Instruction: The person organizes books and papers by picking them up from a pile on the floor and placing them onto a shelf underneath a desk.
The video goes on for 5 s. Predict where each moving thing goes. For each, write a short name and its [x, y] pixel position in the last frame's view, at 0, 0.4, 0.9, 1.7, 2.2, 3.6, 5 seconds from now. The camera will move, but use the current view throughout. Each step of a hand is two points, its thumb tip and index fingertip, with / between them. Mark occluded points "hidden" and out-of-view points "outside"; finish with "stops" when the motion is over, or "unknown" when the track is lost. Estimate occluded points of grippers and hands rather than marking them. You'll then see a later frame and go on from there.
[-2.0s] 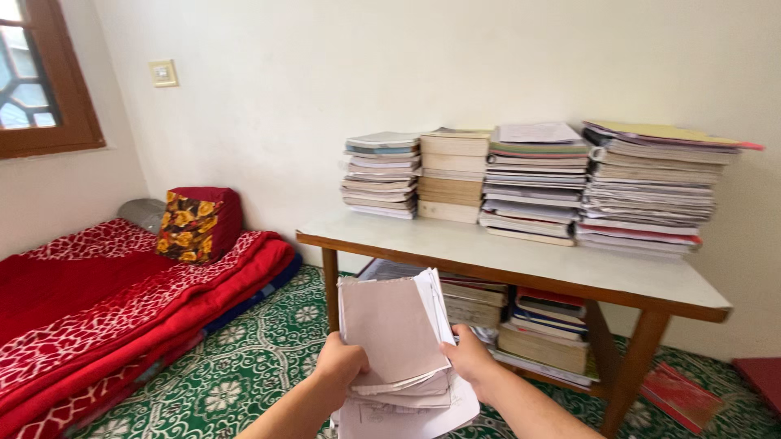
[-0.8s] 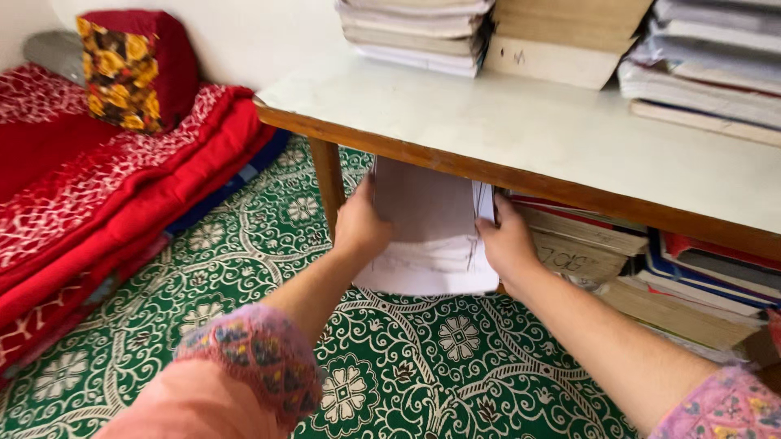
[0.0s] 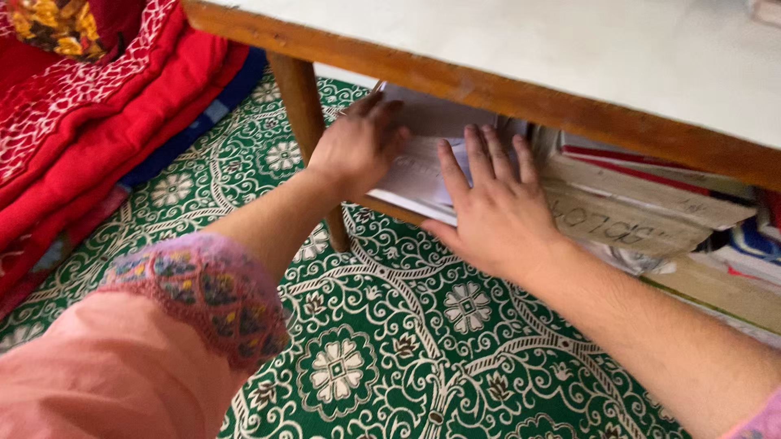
paper stack with brown cover: [430, 144] [430, 135] [427, 133] [422, 158] [422, 158] hidden hidden
left hand: [389, 130]/[392, 110] [378, 166]/[403, 114] [407, 191]/[395, 114] [588, 343]/[660, 274] outside outside outside
right hand: [427, 220]/[449, 142] [469, 174]/[457, 124] [446, 194]/[470, 121] outside outside outside outside

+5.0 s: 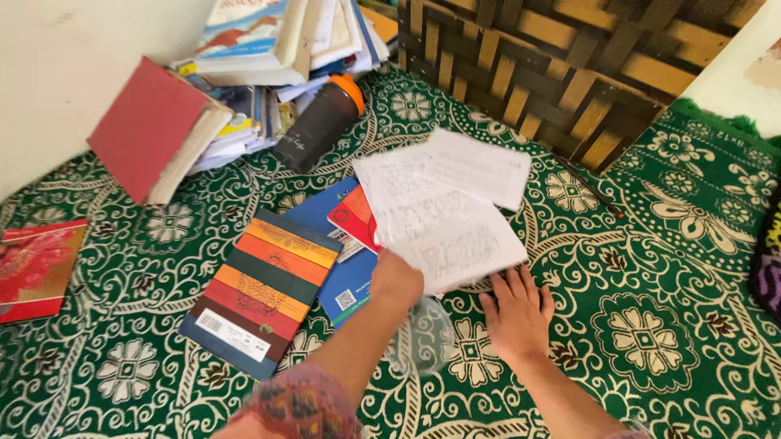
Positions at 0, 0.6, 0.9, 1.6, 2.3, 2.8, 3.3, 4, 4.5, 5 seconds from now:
handwritten white papers: [437, 222] [432, 263] [425, 265] [426, 242] [433, 254] [416, 256] [418, 250] [418, 264] [405, 222] [263, 207]
small printed sheet: [476, 167] [476, 167] [468, 212] [461, 194] [458, 210] [481, 210] [417, 251] [404, 271] [373, 245] [159, 264]
left hand: [408, 270]/[387, 257] [390, 305]/[390, 306] [378, 284]/[388, 307] [386, 280]/[385, 311] [392, 290]/[389, 324] [383, 290]/[376, 325] [380, 277]/[380, 313] [384, 303]/[378, 311] [367, 268]/[362, 253] [239, 269]/[227, 250]
right hand: [486, 296]/[496, 268] [534, 272]/[533, 256] [497, 244]/[505, 219] [457, 168]/[480, 132] [448, 185]/[472, 167] [506, 182]/[511, 184] [450, 213]/[461, 212] [452, 272]/[481, 264] [447, 236]/[472, 205] [352, 209]/[386, 162]

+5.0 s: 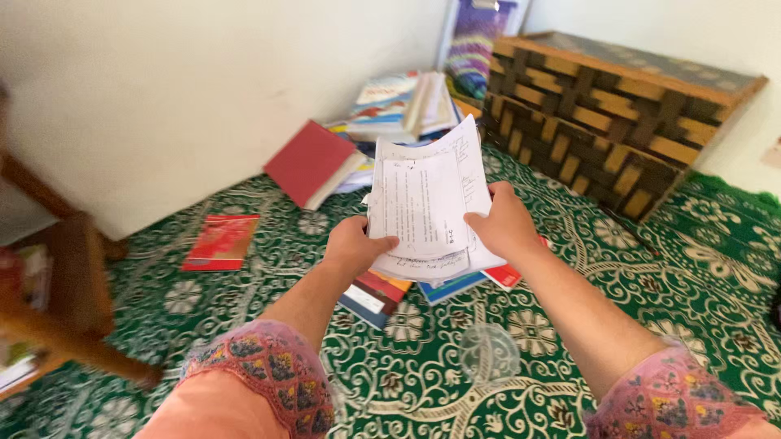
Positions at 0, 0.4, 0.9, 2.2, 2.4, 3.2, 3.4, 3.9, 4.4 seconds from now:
handwritten white papers: [432, 201] [300, 190] outside hidden hidden outside outside outside outside
small printed sheet: [421, 205] [283, 195] outside hidden hidden outside outside outside outside
left hand: [395, 244]/[382, 235] [293, 229]/[273, 219] outside unknown
right hand: [467, 216]/[490, 191] [390, 188]/[415, 158] [152, 142]/[200, 92] outside outside outside outside outside outside

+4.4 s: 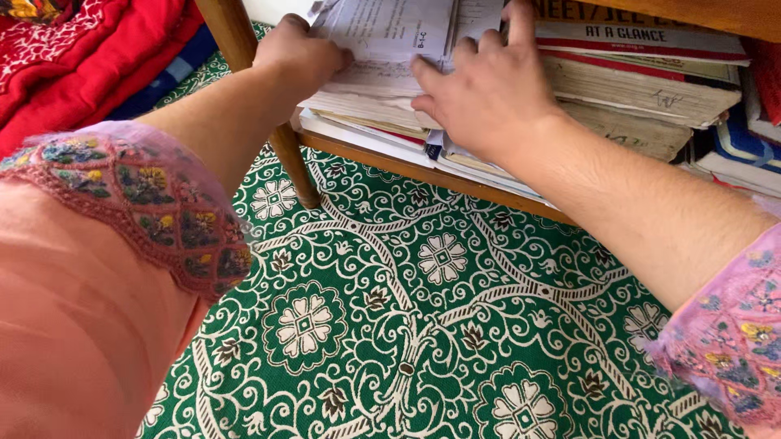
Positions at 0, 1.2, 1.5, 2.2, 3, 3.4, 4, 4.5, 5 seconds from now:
handwritten white papers: [397, 51] [451, 40] stops
small printed sheet: [388, 24] [438, 20] stops
left hand: [346, 55]/[313, 33] [528, 189]/[505, 122] outside unknown
right hand: [424, 103]/[420, 62] outside outside unknown

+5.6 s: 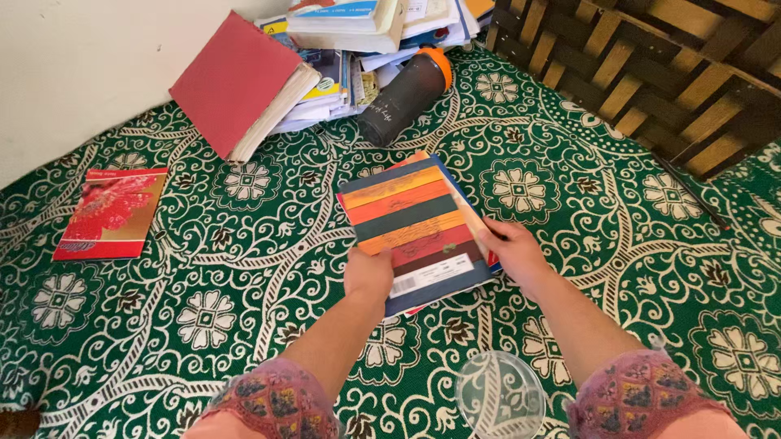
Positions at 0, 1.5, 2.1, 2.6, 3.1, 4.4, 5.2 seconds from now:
multicolored striped notebook: [412, 238] [411, 245] [285, 200] hidden hidden hidden hidden
red-orange grammar book: [421, 162] [338, 207] [148, 153] hidden hidden hidden hidden
blue book: [461, 195] [425, 311] [298, 315] outside hidden hidden hidden
left hand: [383, 249]/[362, 256] [379, 260]/[374, 243] [249, 234]/[254, 206] outside unknown
right hand: [483, 232]/[485, 222] [449, 241]/[446, 244] [366, 187]/[370, 186] outside unknown

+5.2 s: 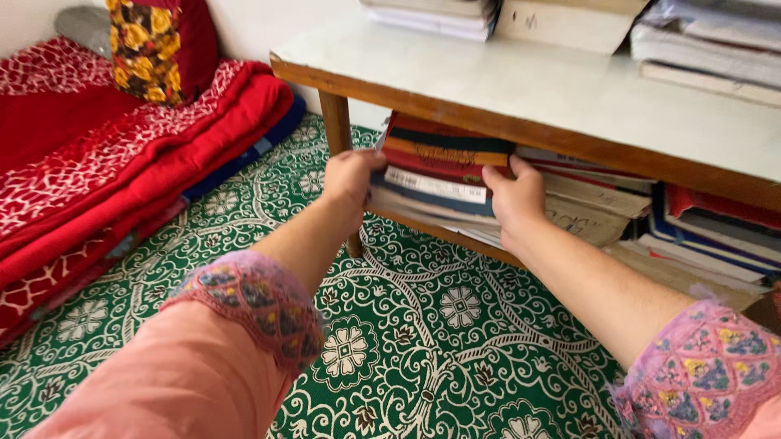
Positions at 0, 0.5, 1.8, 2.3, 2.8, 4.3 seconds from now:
multicolored striped notebook: [442, 156] [434, 154] [432, 135] [442, 142] [442, 142] hidden
blue book: [433, 212] [416, 197] [429, 167] [430, 166] [430, 166] hidden
left hand: [384, 160]/[381, 152] [376, 171]/[372, 170] [416, 143]/[364, 128] [428, 218]/[381, 175] [495, 276]/[467, 201] outside
right hand: [486, 165]/[504, 155] [475, 154]/[503, 147] [455, 176]/[458, 135] [514, 231]/[507, 203] [660, 291]/[672, 232] outside

